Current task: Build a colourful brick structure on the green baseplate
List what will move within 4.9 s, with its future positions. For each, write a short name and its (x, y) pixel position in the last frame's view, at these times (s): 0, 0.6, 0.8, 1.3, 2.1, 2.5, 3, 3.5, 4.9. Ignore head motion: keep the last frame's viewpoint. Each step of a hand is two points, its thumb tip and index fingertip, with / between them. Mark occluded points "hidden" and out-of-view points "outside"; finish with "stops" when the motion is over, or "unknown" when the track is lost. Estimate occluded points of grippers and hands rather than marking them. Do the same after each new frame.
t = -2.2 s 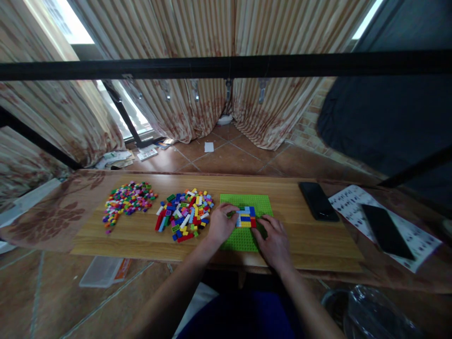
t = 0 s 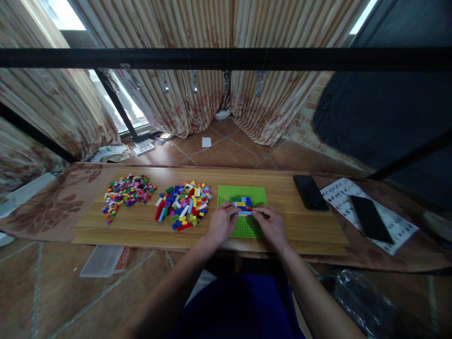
long light blue brick: (245, 214) (244, 214) (244, 214) (244, 213) (207, 219) (203, 217) stops
left hand: (237, 215)/(243, 213) (237, 216)/(244, 214) (237, 216)/(243, 214) (239, 213)/(243, 213) (202, 226)/(205, 224) (186, 228)/(188, 225) (184, 224)/(186, 220) (161, 210)/(158, 206) (159, 210)/(160, 207)
right hand: (253, 211)/(252, 212) (251, 212)/(252, 214) (251, 212)/(251, 214) (250, 213)/(249, 214) (221, 232)/(215, 229) (203, 228)/(197, 225) (214, 202)/(210, 200) (206, 191)/(205, 190) (203, 206)/(200, 206)

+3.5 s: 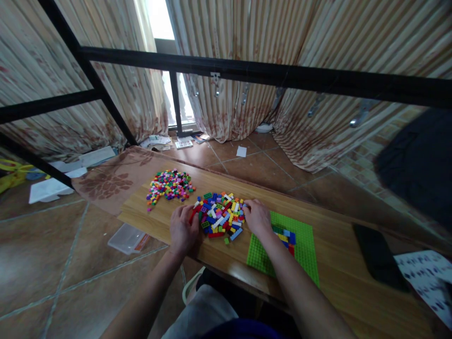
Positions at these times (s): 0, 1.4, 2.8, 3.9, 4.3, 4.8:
right hand: (245, 207)/(243, 205) (241, 224)/(235, 222) (284, 226)/(280, 229) (281, 230)/(278, 229) (309, 225)/(299, 222) (289, 240)/(284, 229)

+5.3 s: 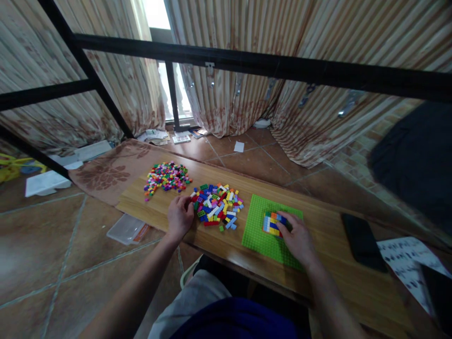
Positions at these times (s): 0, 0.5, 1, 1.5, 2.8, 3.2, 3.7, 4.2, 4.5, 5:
small yellow brick: hidden hidden hidden hidden hidden hidden (232, 239) (250, 262) (259, 256) (250, 249)
small lime green brick: (221, 228) (221, 228) (221, 228) (221, 228) (225, 226) (226, 230) (228, 237) (242, 258) (238, 244) (230, 240)
left hand: (192, 203)/(194, 200) (192, 203)/(194, 201) (192, 203)/(194, 200) (192, 203)/(195, 204) (192, 203)/(195, 203) (190, 203)/(190, 199) (234, 244)/(245, 238) (248, 264)/(254, 259) (242, 247)/(245, 240) (235, 245)/(234, 236)
right hand: (278, 221)/(276, 212) (245, 215)/(240, 210) (226, 213)/(221, 207) (224, 218)/(219, 214) (226, 218)/(223, 219) (220, 220)/(219, 221) (233, 241)/(230, 240) (254, 260)/(249, 265) (263, 254)/(255, 254) (241, 251)/(238, 245)

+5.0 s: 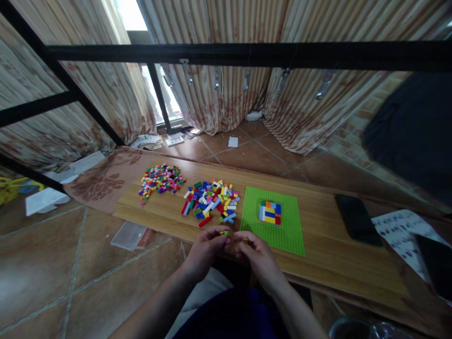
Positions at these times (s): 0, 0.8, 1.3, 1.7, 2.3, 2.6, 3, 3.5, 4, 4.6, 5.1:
small lime green brick: (226, 233) (216, 213) (221, 220) (221, 220) (221, 220) (221, 220) (221, 220) (221, 220) (221, 220) hidden hidden
small pink brick: hidden hidden hidden hidden hidden hidden hidden hidden hidden (243, 196) (264, 200)
left hand: (230, 237)/(229, 229) (216, 215)/(220, 209) (205, 221)/(210, 215) (200, 224)/(203, 216) (193, 217)/(196, 208) (187, 207)/(188, 199) (198, 199)/(199, 193) (196, 195)/(199, 191) (208, 187)/(210, 188) (241, 194)/(244, 196) (261, 203)/(267, 194)
right hand: (237, 242)/(234, 236) (237, 216)/(229, 206) (243, 220)/(237, 215) (238, 228)/(232, 223) (232, 227)/(228, 219) (234, 228)/(229, 222) (234, 229)/(229, 224) (234, 228)/(228, 223) (235, 227)/(227, 223) (246, 229)/(235, 226) (300, 235)/(293, 230)

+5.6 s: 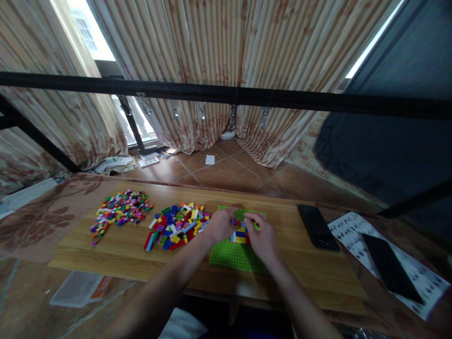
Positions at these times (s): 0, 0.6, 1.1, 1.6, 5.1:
left hand: (230, 226)/(239, 211) (233, 227)/(239, 213) (233, 224)/(236, 215) (234, 225)/(234, 214) (243, 250)/(239, 228)
right hand: (248, 219)/(243, 217) (237, 221)/(233, 221) (236, 221)/(233, 223) (250, 215)/(246, 216) unknown

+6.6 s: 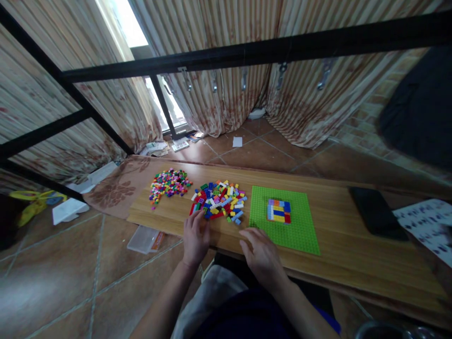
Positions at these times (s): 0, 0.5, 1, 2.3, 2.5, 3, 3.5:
lime green square brick: hidden hidden hidden (246, 238) (257, 239) (290, 216) (289, 214)
left hand: (207, 222)/(206, 211) (196, 217)/(194, 207) (204, 214)/(206, 208) (244, 231)/(246, 240) (257, 231)/(254, 244) (273, 226)/(277, 215) (279, 231)/(284, 216)
right hand: (243, 240)/(237, 236) (239, 231)/(232, 224) (238, 234)/(231, 230) (247, 245)/(245, 229) (258, 246)/(255, 234) (291, 219)/(289, 211) (297, 219)/(294, 211)

